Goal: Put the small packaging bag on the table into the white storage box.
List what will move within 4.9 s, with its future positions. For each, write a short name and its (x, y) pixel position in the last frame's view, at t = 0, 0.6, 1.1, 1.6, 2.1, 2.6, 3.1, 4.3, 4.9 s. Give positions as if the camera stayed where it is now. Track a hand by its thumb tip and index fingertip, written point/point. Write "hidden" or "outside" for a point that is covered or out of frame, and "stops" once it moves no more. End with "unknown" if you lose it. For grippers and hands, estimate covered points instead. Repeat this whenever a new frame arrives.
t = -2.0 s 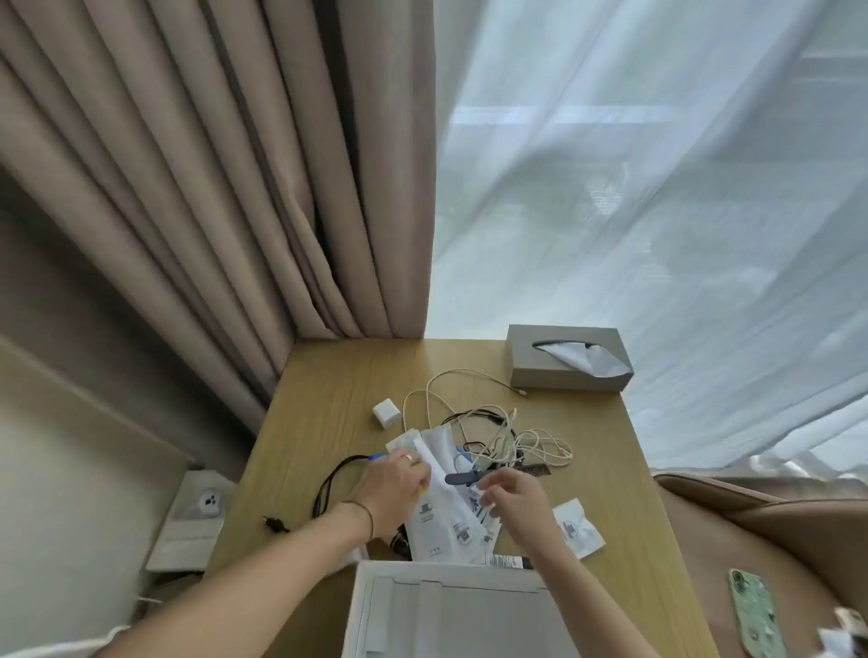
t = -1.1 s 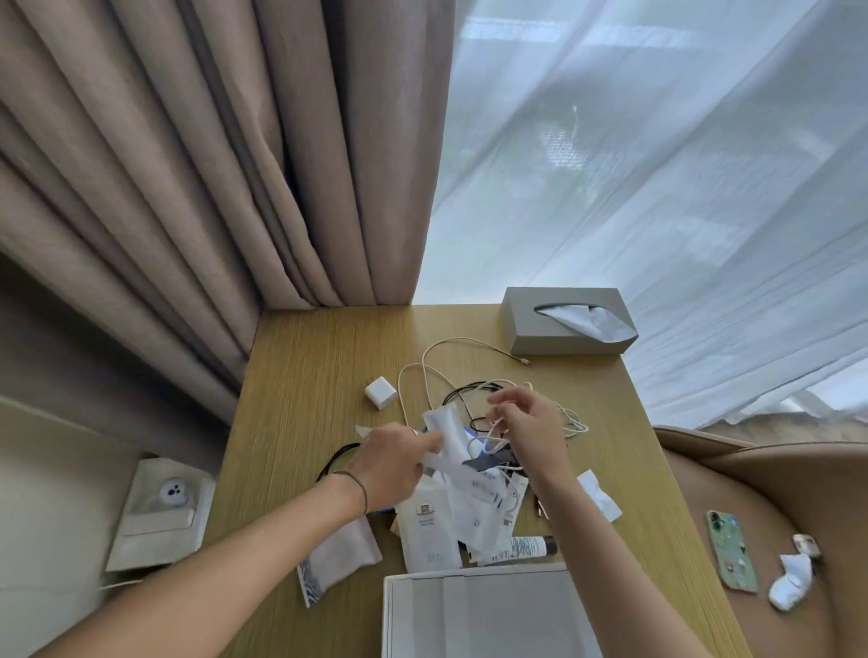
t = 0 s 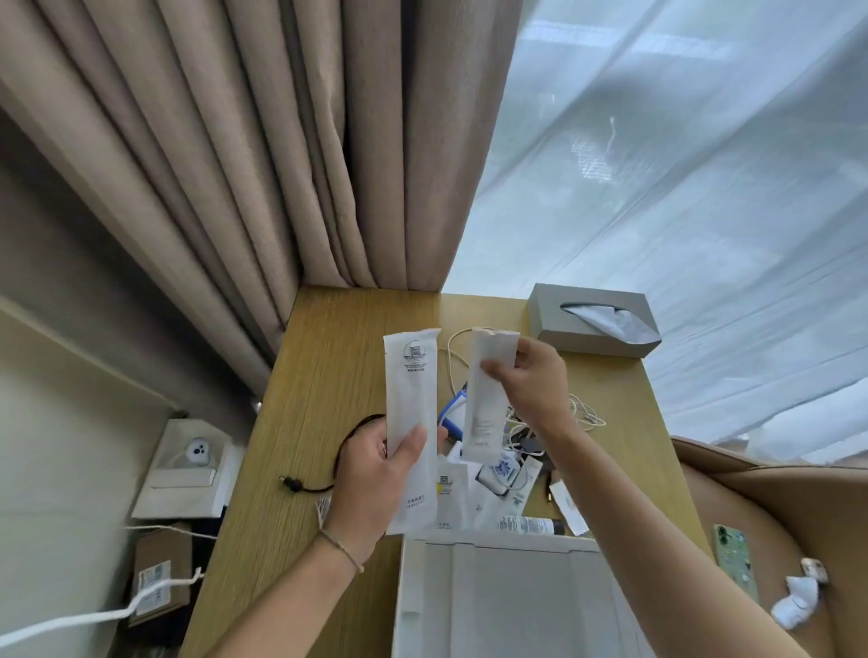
long white packet: (411, 429) (465, 559) (460, 641) outside outside outside outside stops
long white packet: (488, 396) (557, 570) (513, 654) (500, 649) (497, 656) outside stops
long white packet: hidden hidden (451, 491) (451, 491) (451, 491) (451, 491) (451, 491) (445, 450) (520, 508)
left hand: (420, 427)/(432, 426) (458, 536)/(456, 511) (439, 605)/(438, 576) (480, 648)/(478, 617) outside (537, 641)/(526, 646) (533, 622)/(509, 636) (407, 493)/(419, 501) (442, 468)/(458, 451)
right hand: (484, 364)/(488, 350) (560, 507)/(563, 509) (520, 628)/(506, 608) (501, 628)/(524, 637) (596, 597)/(595, 621) (606, 625)/(602, 645) (590, 587)/(585, 606) (489, 462)/(482, 463) (545, 555)/(540, 505)

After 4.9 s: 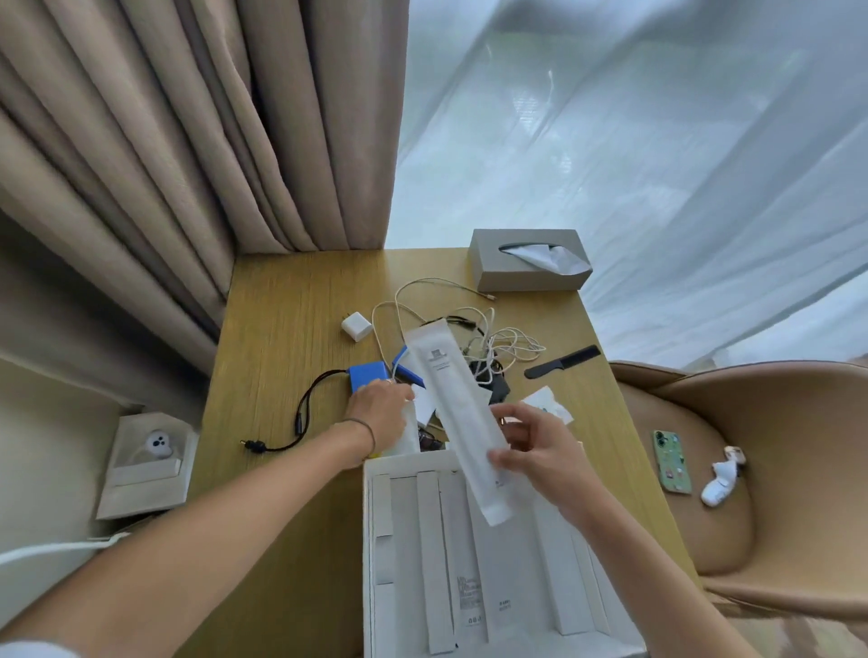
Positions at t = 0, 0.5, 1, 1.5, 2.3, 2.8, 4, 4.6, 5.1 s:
long white packet: (462, 421) (518, 496) (546, 534) (525, 523) (543, 577) stops
small white sachet: (404, 431) (431, 397) (441, 404) (469, 480) (486, 581) (484, 590) stops
small white sachet: (545, 407) (545, 407) (545, 407) (545, 407) (545, 407) (545, 407) (544, 418) (544, 407) (513, 508)
left hand: (398, 408)/(412, 392) (417, 377)/(416, 385) (405, 376)/(408, 383) (450, 462)/(446, 445) (476, 555)/(477, 547) (470, 563)/(484, 523) (450, 448)/(464, 427) (348, 424)/(364, 414) (332, 466)/(324, 425)
right hand: (490, 458)/(482, 418) (532, 532)/(533, 546) (545, 552)/(562, 579) (539, 581)/(523, 588) (552, 532)/(567, 559) (562, 467)/(559, 489) (549, 419)/(549, 407) (531, 404)/(530, 385) (521, 512)/(492, 475)

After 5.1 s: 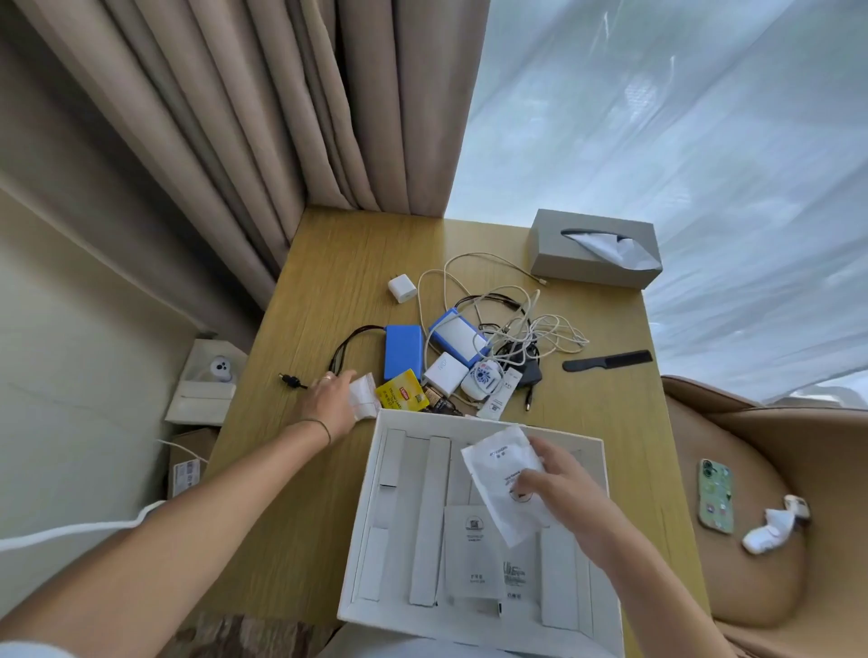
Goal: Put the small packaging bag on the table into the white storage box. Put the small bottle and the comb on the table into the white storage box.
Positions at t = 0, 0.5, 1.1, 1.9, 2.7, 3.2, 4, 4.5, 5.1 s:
small white sachet: (511, 483) (479, 483) (474, 482) hidden hidden (472, 480) stops
pale pink sachet with patterned edge: (353, 399) (351, 404) (334, 389) (497, 491) (522, 491) (514, 487) stops
yellow Lipton tea bag: (403, 393) (403, 393) (403, 393) (403, 393) (403, 393) (403, 393) (403, 393) (388, 397) (376, 392)
white tube with black cap: (499, 393) (499, 393) (499, 393) (499, 393) (499, 393) (499, 393) (500, 401) (524, 375) (554, 462)
left hand: (355, 412)/(354, 373) (359, 422)/(346, 398) (352, 385)/(337, 364) (499, 493)/(492, 476) (516, 482)/(513, 472) (489, 440)/(505, 427) (378, 379)/(388, 374) (380, 392)/(370, 380) (388, 406)/(376, 407)
right hand: (519, 490)/(498, 449) (478, 500)/(479, 483) (475, 487)/(499, 504) (576, 487)/(576, 515) (585, 502)/(586, 530) (543, 391)/(538, 400) (514, 385)/(517, 392) (529, 357)/(541, 385) (547, 445)/(551, 444)

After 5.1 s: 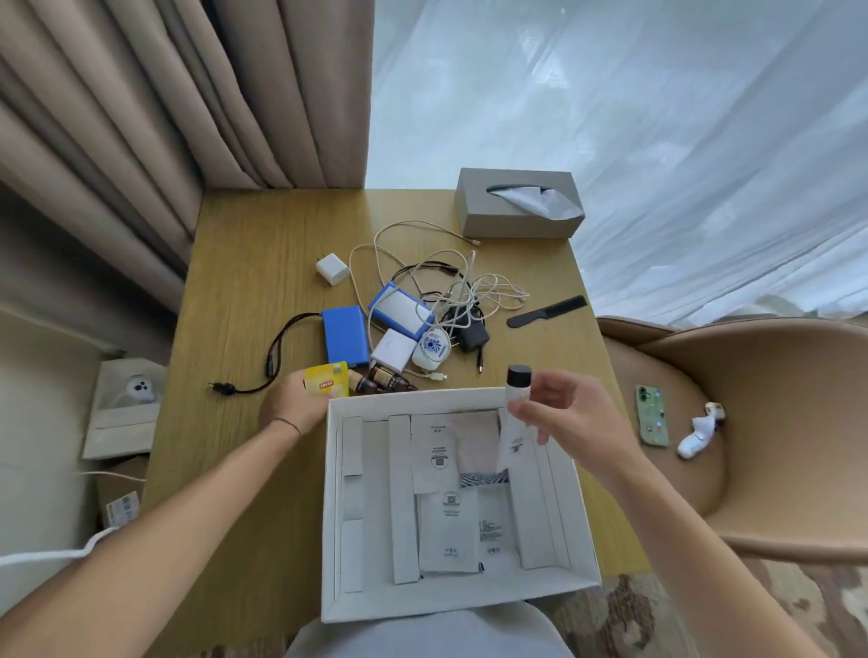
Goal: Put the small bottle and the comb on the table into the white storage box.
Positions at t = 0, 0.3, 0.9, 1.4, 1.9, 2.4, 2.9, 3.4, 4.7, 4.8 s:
yellow Lipton tea bag: (323, 383) (304, 381) (358, 408) (450, 501) (475, 538) (480, 543) stops
white tube with black cap: (514, 418) (494, 473) (503, 522) (510, 534) (506, 513) (503, 493) stops
white plug-in device with blue pattern: (431, 349) (431, 349) (431, 349) (431, 349) (431, 349) (431, 349) (431, 349) (431, 354) (484, 398) (478, 401)
left hand: (338, 395)/(325, 399) (314, 390)/(309, 391) (360, 406)/(363, 410) (452, 493)/(447, 501) (471, 519)/(475, 509) (494, 497)/(491, 481) (432, 357)/(433, 353) (386, 337)/(389, 331) (415, 359)/(392, 329) (414, 353)/(390, 328)
right hand: (506, 403)/(510, 402) (490, 456)/(485, 422) (508, 497)/(506, 504) (519, 490)/(507, 487) (511, 474)/(496, 466) (531, 425)/(513, 424) (488, 342)/(487, 351) (447, 341)/(425, 337) (470, 400)/(464, 399) (468, 414)/(459, 408)

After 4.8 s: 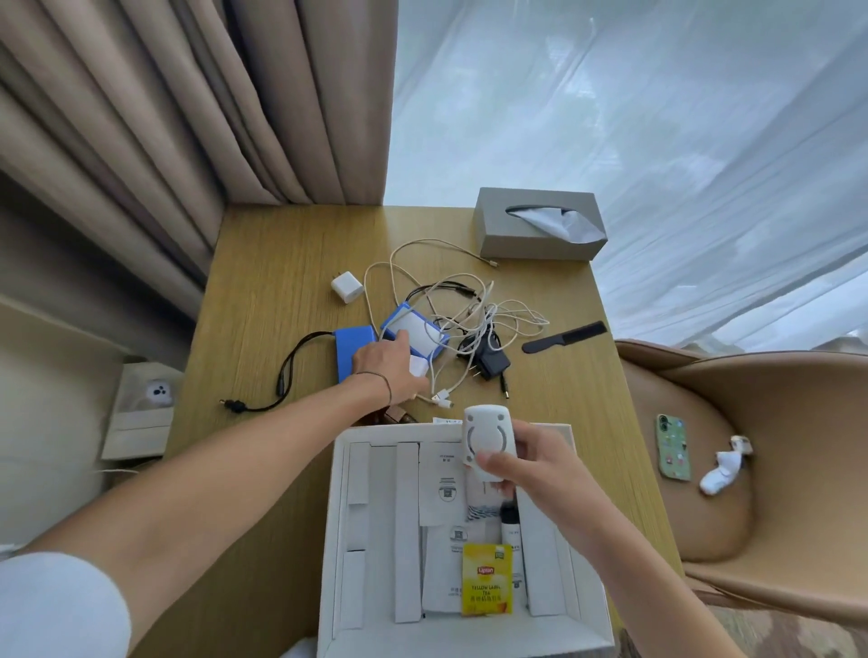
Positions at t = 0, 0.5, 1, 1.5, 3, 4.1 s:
white plug-in device with blue pattern: (488, 441) (399, 479) (380, 466) hidden (382, 471) (382, 471)
white rectangular charger: (414, 365) (353, 364) (318, 447) (366, 494) (381, 603) (381, 603)
left hand: (425, 378)/(402, 351) (355, 345)/(357, 352) (313, 444)/(313, 429) (355, 482)/(339, 466) (307, 472)/(323, 478) (368, 405)/(362, 393)
right hand: (476, 456)/(468, 447) (381, 481)/(403, 496) (362, 470)/(391, 469) (352, 496)/(342, 481) (390, 551)/(356, 552) (423, 391)/(409, 392)

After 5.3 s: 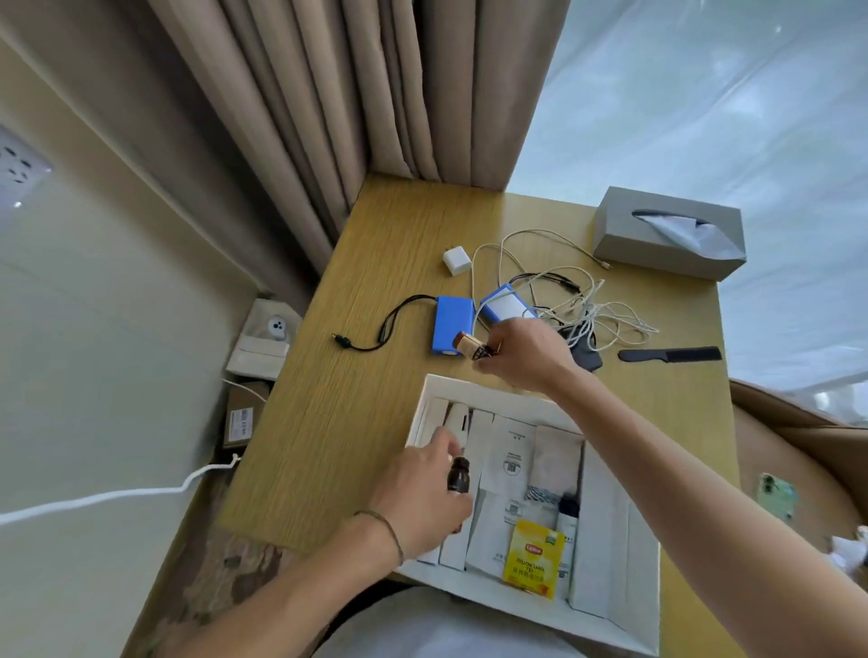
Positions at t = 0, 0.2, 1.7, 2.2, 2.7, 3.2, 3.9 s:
white tube with black cap: (530, 405) (530, 405) (530, 405) (530, 405) (530, 405) (530, 405) (562, 397)
small brown bottle: (473, 347) (487, 369) (511, 456) (495, 440) (496, 447) stops
left hand: (465, 489)/(461, 454) (453, 490)/(450, 471) (415, 429)/(421, 411) (420, 429)/(417, 400) (433, 369)/(443, 363) (534, 377)/(542, 379) (552, 402)/(538, 395)
right hand: (479, 363)/(497, 357) (489, 385)/(505, 379) (505, 436)/(508, 445) (483, 441)/(495, 443) (511, 420)/(503, 427) (610, 371)/(597, 371) (629, 415)/(615, 414)

